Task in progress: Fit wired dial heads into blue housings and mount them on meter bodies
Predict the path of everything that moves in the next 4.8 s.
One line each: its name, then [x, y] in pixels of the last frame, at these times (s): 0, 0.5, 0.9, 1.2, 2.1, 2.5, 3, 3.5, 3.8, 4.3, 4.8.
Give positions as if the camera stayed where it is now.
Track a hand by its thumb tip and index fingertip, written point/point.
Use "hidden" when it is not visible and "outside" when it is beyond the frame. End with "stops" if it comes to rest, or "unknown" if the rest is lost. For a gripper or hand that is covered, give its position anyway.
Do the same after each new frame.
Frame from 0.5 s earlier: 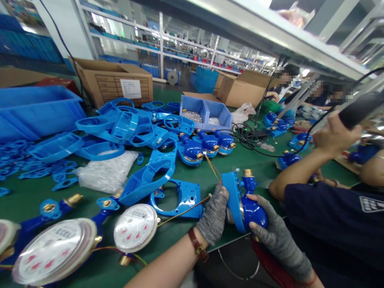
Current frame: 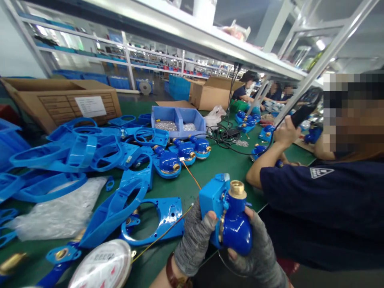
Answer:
blue water meter with fitted housing: [228, 216] [223, 217] [216, 212] [212, 185] [214, 177] stops
blue plastic ring housing: [154, 220] [154, 220] [154, 220] [154, 220] [151, 227] [191, 207] [135, 244] [136, 202] [141, 196] [166, 215] [160, 211]
water meter with wired white dial: [102, 268] [102, 268] [102, 268] [102, 268] [139, 282] [169, 256] [166, 259] [163, 261] stops
left hand: [214, 207]/[215, 193] [210, 197]/[225, 195] [202, 199]/[224, 193] [226, 265]/[232, 246] [150, 283]/[147, 252] [183, 265]/[174, 236] [81, 277]/[121, 227] [96, 219]/[101, 194] [109, 209]/[118, 186] [147, 220]/[143, 198] [144, 240]/[138, 231]
right hand: [231, 242]/[248, 208] [233, 242]/[236, 198] [223, 224]/[217, 205] [226, 194]/[218, 183] [146, 251]/[143, 234] [189, 221]/[188, 205] outside [191, 216]/[193, 210] [177, 231]/[180, 214] [175, 208]/[166, 209] [163, 240]/[156, 235]

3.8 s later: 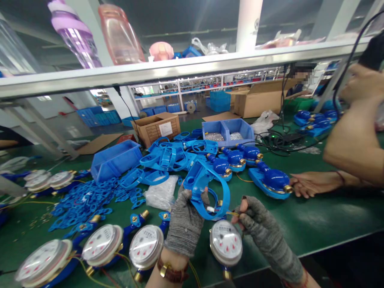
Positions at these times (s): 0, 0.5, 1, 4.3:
blue plastic ring housing: [206, 188] [229, 201] [226, 196] [227, 224]
left hand: [190, 191]/[191, 179] [218, 199]/[212, 185] [220, 207]/[213, 205] [214, 202]/[210, 189]
right hand: [239, 214]/[239, 205] [238, 192]/[231, 193] [234, 207]/[229, 205] [234, 193]/[231, 189]

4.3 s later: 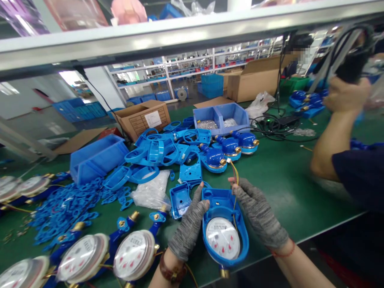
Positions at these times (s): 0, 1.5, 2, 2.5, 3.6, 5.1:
blue plastic ring housing: [184, 198] [184, 198] [184, 198] [184, 198] [206, 194] [183, 201]
blue plastic ring housing: [223, 222] [222, 223] [249, 229] hidden [275, 181] [275, 181]
water meter with wired white dial: [223, 238] [222, 240] [251, 245] hidden [285, 174] [285, 174]
water meter with wired white dial: [134, 254] [134, 254] [134, 254] [132, 256] [210, 251] [204, 272]
right hand: [230, 187]/[226, 182] [232, 206]/[229, 189] [264, 238]/[257, 214] unknown

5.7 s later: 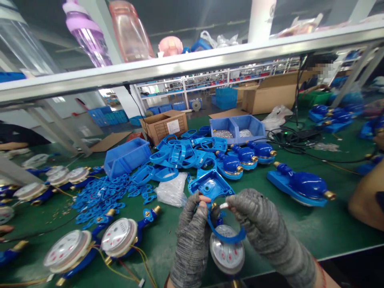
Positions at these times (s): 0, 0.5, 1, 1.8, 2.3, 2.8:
blue plastic ring housing: [211, 195] [216, 195] [212, 200] [206, 207] [207, 211] [202, 207]
right hand: [236, 201]/[225, 202] [237, 209]/[222, 215] [219, 217]/[216, 217] [236, 198]/[229, 196] [227, 193]/[224, 194] [219, 197]/[219, 193]

